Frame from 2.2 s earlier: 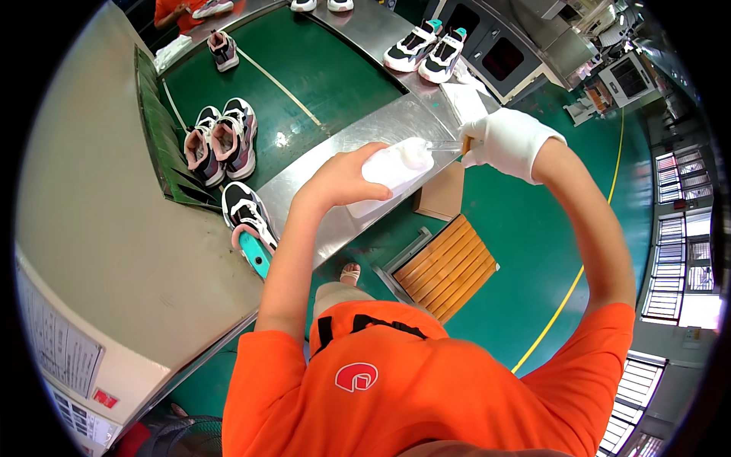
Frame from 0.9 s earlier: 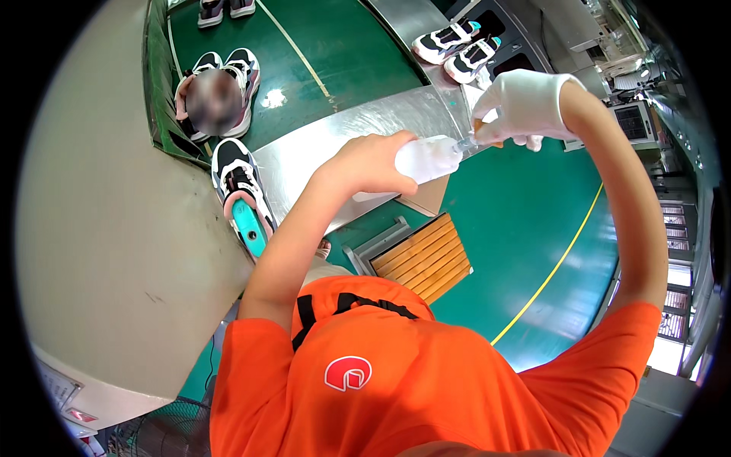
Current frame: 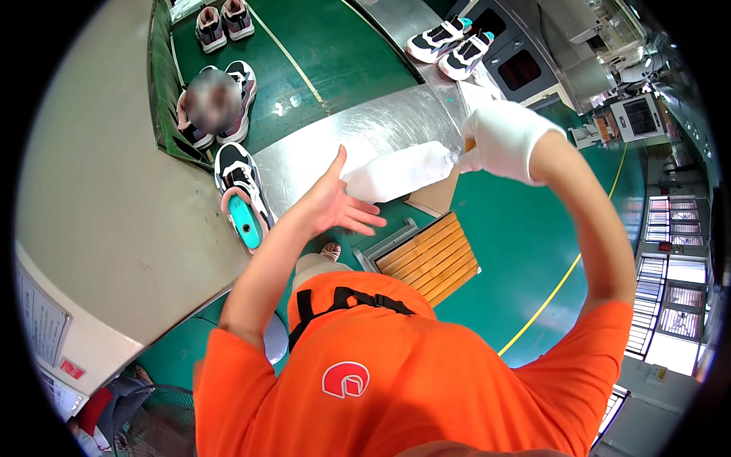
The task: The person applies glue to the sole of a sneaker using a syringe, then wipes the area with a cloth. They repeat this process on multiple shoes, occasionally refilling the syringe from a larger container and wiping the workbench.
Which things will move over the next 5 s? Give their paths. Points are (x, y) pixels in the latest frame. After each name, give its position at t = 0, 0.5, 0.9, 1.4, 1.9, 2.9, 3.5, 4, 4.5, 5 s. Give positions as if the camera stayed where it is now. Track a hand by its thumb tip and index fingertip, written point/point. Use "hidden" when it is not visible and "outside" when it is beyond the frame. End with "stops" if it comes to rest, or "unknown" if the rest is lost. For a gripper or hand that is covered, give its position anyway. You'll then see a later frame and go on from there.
translucent plastic jug with green label: (397, 173) (384, 181) (421, 110) (677, 304) (641, 190) (536, 62) (594, 137) (388, 263) (308, 279) (277, 234)
clear syringe with yellow flange: (464, 150) (448, 234) (438, 214) (530, 204) (512, 210) (524, 205) (519, 254) (474, 327) (452, 251) (437, 241)
left hand: (347, 147)/(362, 180) (379, 191)/(342, 164) (414, 166)/(342, 48) unknown
right hand: (468, 164)/(485, 157) (448, 256)/(453, 246) (431, 236)/(433, 210) (512, 224)/(527, 175) (489, 242)/(502, 195) (500, 233)/(542, 174) (501, 282)/(523, 242) (478, 341)/(465, 343) (446, 266)/(442, 252) (435, 253)/(430, 242)

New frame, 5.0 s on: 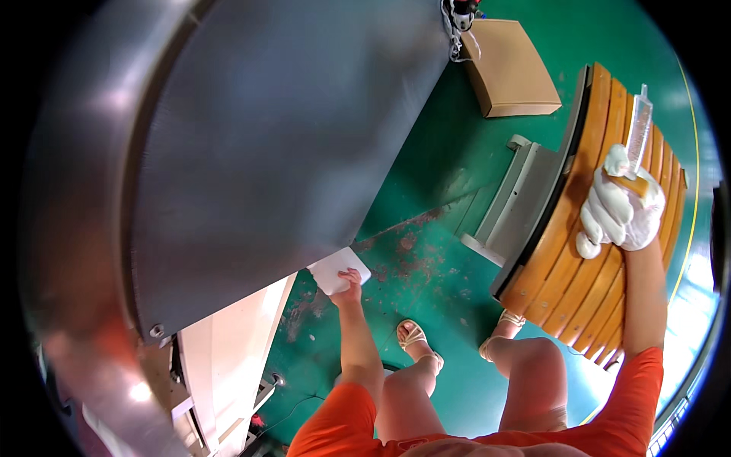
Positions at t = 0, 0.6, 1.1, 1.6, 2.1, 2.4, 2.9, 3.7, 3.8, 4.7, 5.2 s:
left hand: (325, 277)/(348, 266) (360, 264)/(366, 267) (623, 182)/(618, 131) (510, 397)/(542, 370) outside/(350, 451) outside/(336, 455) outside unknown
right hand: (645, 195)/(619, 167) (641, 200)/(600, 171) unknown

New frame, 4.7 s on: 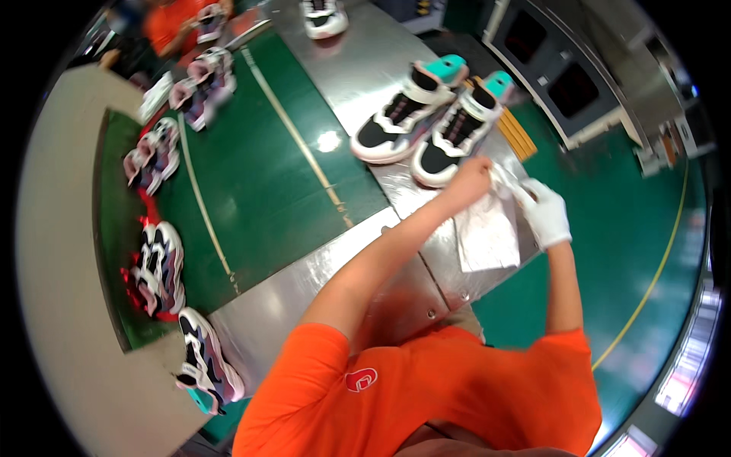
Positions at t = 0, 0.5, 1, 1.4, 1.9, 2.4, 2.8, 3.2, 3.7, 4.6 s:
clear syringe with yellow flange: (516, 190) (502, 235) (483, 283) (489, 285) (441, 241) (454, 248) (453, 245) (456, 245) (456, 247) (443, 257)
left hand: (488, 172)/(491, 174) (485, 199)/(471, 174) (398, 282)/(395, 266) (411, 215)/(405, 209) (374, 277)/(387, 262) (391, 275)/(399, 258) (398, 266)/(407, 250) (404, 266)/(410, 252) (407, 261)/(413, 246) (384, 271)/(382, 246)
right hand: (520, 189)/(523, 188) (536, 231)/(535, 231) (482, 291)/(480, 288) (489, 291)/(482, 287) (451, 248)/(431, 246) (465, 252)/(438, 251) (465, 251)/(438, 249) (473, 250)/(440, 248) (468, 250)/(441, 251) (455, 257)/(428, 264)

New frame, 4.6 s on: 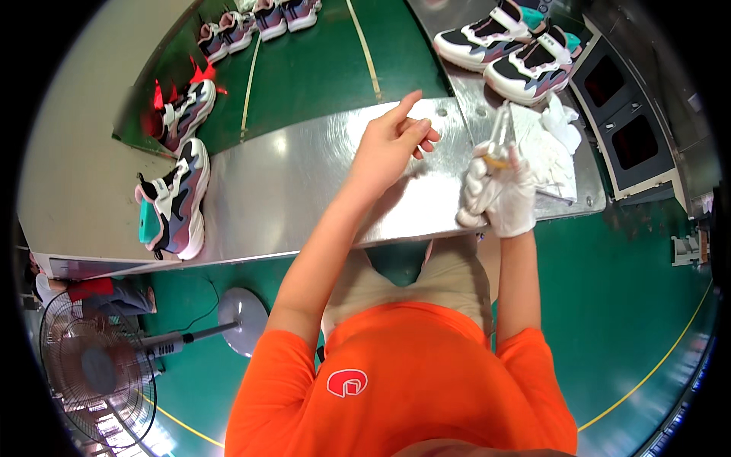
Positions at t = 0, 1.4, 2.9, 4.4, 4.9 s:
clear syringe with yellow flange: (498, 144) hidden (360, 117) (376, 113) (360, 121)
left hand: (431, 133)/(436, 112) (345, 112)/(366, 88) (306, 71)/(319, 60) (329, 75)/(356, 80) (319, 73)/(343, 81)
right hand: (512, 148)/(479, 150) (363, 123)/(365, 123) (354, 148)/(346, 120) (390, 134)/(370, 127) (369, 132)/(362, 138)

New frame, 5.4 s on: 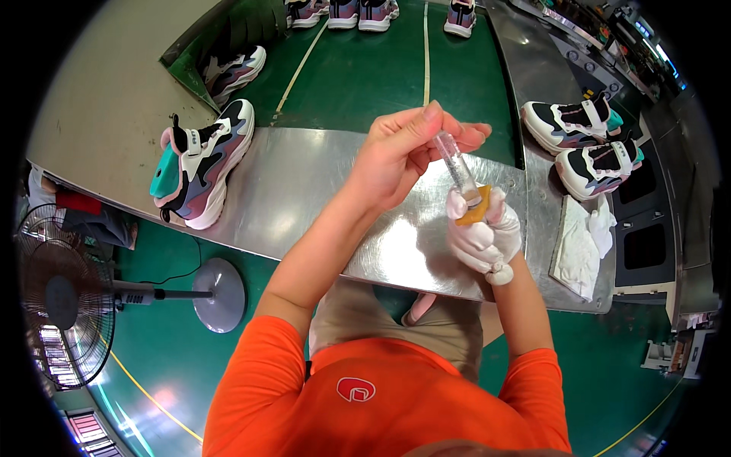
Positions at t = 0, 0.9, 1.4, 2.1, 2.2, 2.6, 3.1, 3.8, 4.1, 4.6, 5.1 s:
clear syringe with yellow flange: (466, 186) (461, 160) (457, 163) (413, 155) (418, 154) (500, 111) (569, 98) (569, 109) (571, 109) (586, 117) (604, 136)
green needle tip: hidden (454, 97) (453, 96) (433, 85) (443, 89) (522, 37) (595, 27) (575, 32) (581, 35) (609, 50) (632, 73)
left hand: (431, 105)/(454, 134) (471, 129)/(478, 130) (451, 124)/(475, 120) (397, 106)/(453, 102) (390, 104)/(450, 98) (411, 97)/(445, 94) (443, 124)/(462, 128) (448, 128)/(466, 133) unknown
right hand: (504, 188)/(449, 211) (451, 187)/(453, 166) (427, 232)/(440, 177) (384, 230)/(390, 168) (390, 225)/(388, 170) (481, 179)/(474, 120) (537, 171)/(541, 110) (565, 161)/(546, 113) (565, 158)/(548, 113) (567, 165)/(555, 124) (578, 182)/(580, 138)

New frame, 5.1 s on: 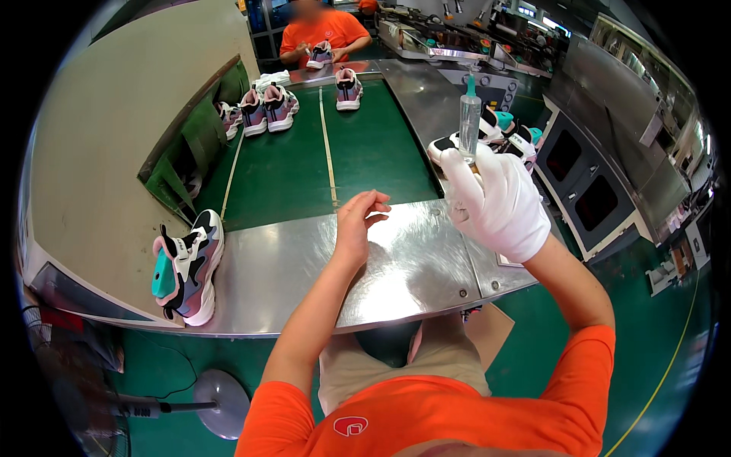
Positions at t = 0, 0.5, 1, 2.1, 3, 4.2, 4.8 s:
clear syringe with yellow flange: (468, 142) (521, 190) (538, 277) (561, 212) (536, 192) (531, 181) (537, 192)
crumpled white cloth: (529, 207) (529, 207) (529, 207) (539, 211) (520, 189) hidden (550, 206)
green needle tip: (471, 86) (533, 153) (530, 253) hidden (514, 216) hidden hidden
left hand: (370, 192)/(383, 199) (372, 198)/(380, 212) (476, 213)/(476, 216) (520, 211)/(524, 205) (500, 191)/(505, 181) (539, 195)/(535, 180) (485, 235)/(483, 235)
right hand: (468, 183)/(448, 153) (499, 259)/(512, 197) (517, 345)/(529, 280) (543, 215)/(544, 209) (521, 204)/(527, 196) (528, 208)/(532, 200) (542, 261)/(496, 245)

